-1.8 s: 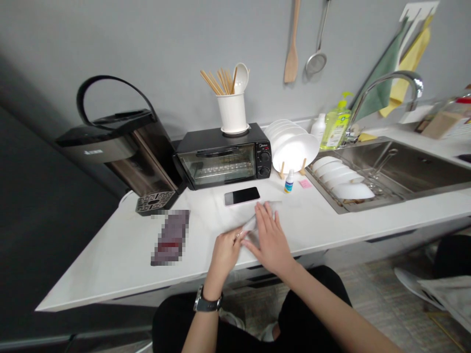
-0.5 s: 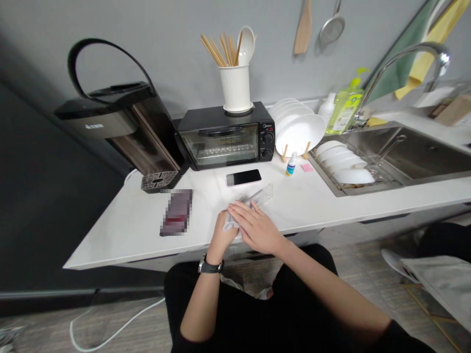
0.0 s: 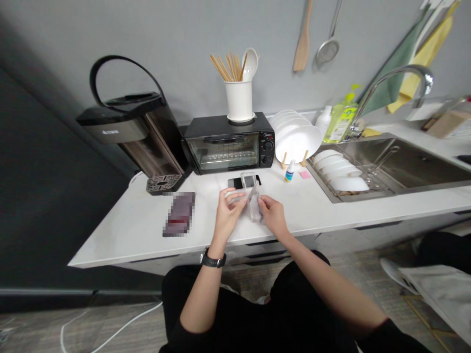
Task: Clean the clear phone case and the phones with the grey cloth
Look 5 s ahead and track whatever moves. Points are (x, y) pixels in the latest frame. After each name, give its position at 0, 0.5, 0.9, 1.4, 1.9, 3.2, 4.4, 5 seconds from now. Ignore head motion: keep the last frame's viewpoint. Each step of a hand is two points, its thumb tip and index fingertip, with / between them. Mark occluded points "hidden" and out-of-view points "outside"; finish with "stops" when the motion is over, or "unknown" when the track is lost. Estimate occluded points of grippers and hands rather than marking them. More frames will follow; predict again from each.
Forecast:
clear phone case: (249, 194) (247, 199) (249, 209) (250, 210) (249, 209) stops
left hand: (245, 198)/(236, 191) (248, 204)/(249, 197) (249, 210)/(251, 200) (247, 212)/(246, 198) (247, 212)/(244, 199) (244, 213)/(243, 198) stops
right hand: (259, 199)/(254, 203) (258, 195)/(255, 202) (257, 192)/(255, 195) (261, 190)/(260, 194) (260, 190)/(263, 198) (259, 193)/(259, 195) (259, 193)/(257, 193) (259, 193)/(251, 186)

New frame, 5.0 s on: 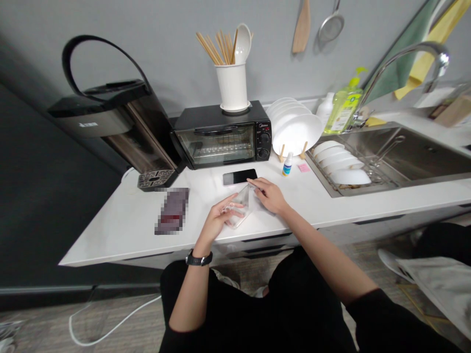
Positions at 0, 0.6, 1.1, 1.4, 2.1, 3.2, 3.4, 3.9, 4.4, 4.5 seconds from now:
right hand: (255, 188)/(247, 181) (254, 191)/(249, 188) (254, 189)/(252, 191) (254, 187)/(260, 197) (254, 189)/(253, 190) (253, 188)/(256, 193) (253, 188)/(255, 193) (253, 190)/(250, 187) (254, 190)/(251, 191) (253, 188)/(257, 196)

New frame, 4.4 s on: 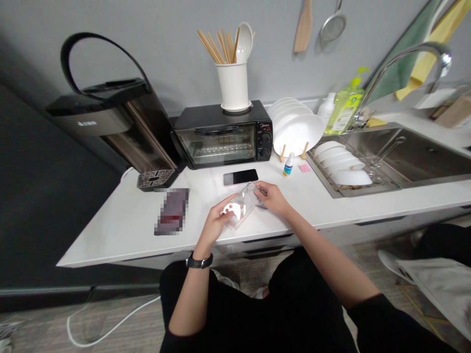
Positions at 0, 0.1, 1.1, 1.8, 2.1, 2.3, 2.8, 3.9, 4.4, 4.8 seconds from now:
right hand: (255, 190)/(252, 191) (254, 188)/(258, 196) (256, 188)/(254, 193) (255, 188)/(256, 193) (255, 188)/(256, 194) (255, 187)/(257, 195) (254, 187)/(255, 189) (255, 189)/(257, 195) stops

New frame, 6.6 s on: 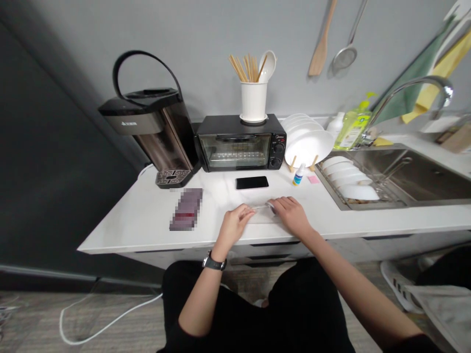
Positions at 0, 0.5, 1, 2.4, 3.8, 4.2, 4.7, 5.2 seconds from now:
grey cloth: (272, 209) (270, 213) (241, 212) (260, 211) (271, 206) (265, 210) (246, 216) (242, 217)
left hand: (255, 214)/(254, 216) (254, 215)/(259, 213) (250, 218)/(254, 218) (251, 216)/(255, 220) (253, 213)/(259, 214) (252, 214)/(257, 216) (248, 216)/(253, 220) (246, 217)/(253, 219)
right hand: (273, 207)/(268, 204) (270, 210)/(259, 203) (247, 222)/(234, 206) (267, 212)/(261, 205) (272, 212)/(270, 196) (269, 217)/(263, 198) (257, 225)/(248, 204) (247, 229)/(239, 208)

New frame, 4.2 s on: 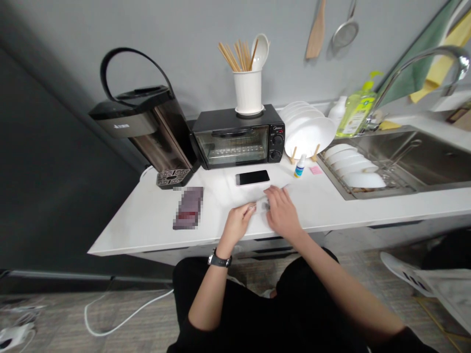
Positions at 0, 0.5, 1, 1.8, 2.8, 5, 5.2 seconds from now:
clear phone case: (263, 204) (268, 202) (269, 201) (268, 201) (252, 210) (258, 198) (258, 197)
grey cloth: (266, 204) (247, 212) (242, 213) (276, 198) (258, 204) (281, 186) (292, 182)
left hand: (253, 209)/(258, 211) (249, 211)/(255, 215) (247, 213)/(255, 214) (255, 208)/(261, 208) (249, 204)/(248, 192) (245, 203)/(242, 196) (245, 203)/(242, 196)
right hand: (271, 211)/(262, 193) (258, 220)/(248, 200) (248, 225)/(239, 204) (281, 207)/(276, 185) (264, 200)/(261, 206) (293, 178)/(281, 190) (297, 180)/(288, 191)

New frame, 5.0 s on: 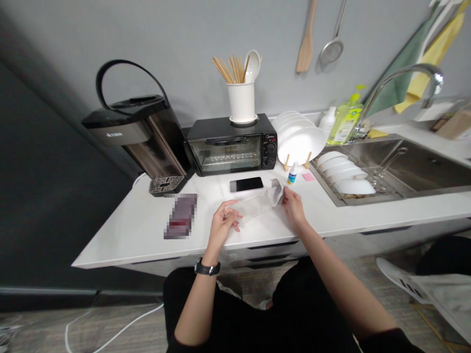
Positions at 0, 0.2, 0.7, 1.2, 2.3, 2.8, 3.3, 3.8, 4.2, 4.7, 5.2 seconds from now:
clear phone case: (252, 205) (252, 205) (260, 211) (261, 209) (259, 213) (259, 213) (259, 213) (259, 213) (259, 213) hidden hidden
grey cloth: (275, 193) (285, 189) (274, 193) (253, 213) (272, 209) (286, 201) (288, 197) (276, 208) (280, 196) (243, 210) (251, 205)
lilac phone with black screen: (247, 184) (247, 184) (247, 184) (247, 184) (247, 184) (248, 184) (243, 179) (258, 211) stops
left hand: (239, 211)/(236, 203) (239, 211)/(237, 203) (250, 220)/(258, 213) (259, 230)/(249, 200) (247, 228)/(243, 195) (247, 190)/(245, 180) (234, 175)/(235, 181) (251, 208)/(254, 202) (252, 223)/(240, 197) (243, 224)/(234, 196) (248, 224)/(237, 197)
right hand: (286, 185)/(276, 197) (290, 187)/(282, 198) (278, 195)/(273, 196) (259, 223)/(249, 215) (281, 213)/(273, 208) (290, 201)/(285, 202) (293, 198)/(287, 198) (280, 213)/(269, 204) (287, 195)/(281, 188) (239, 240)/(233, 228) (241, 229)/(239, 209)

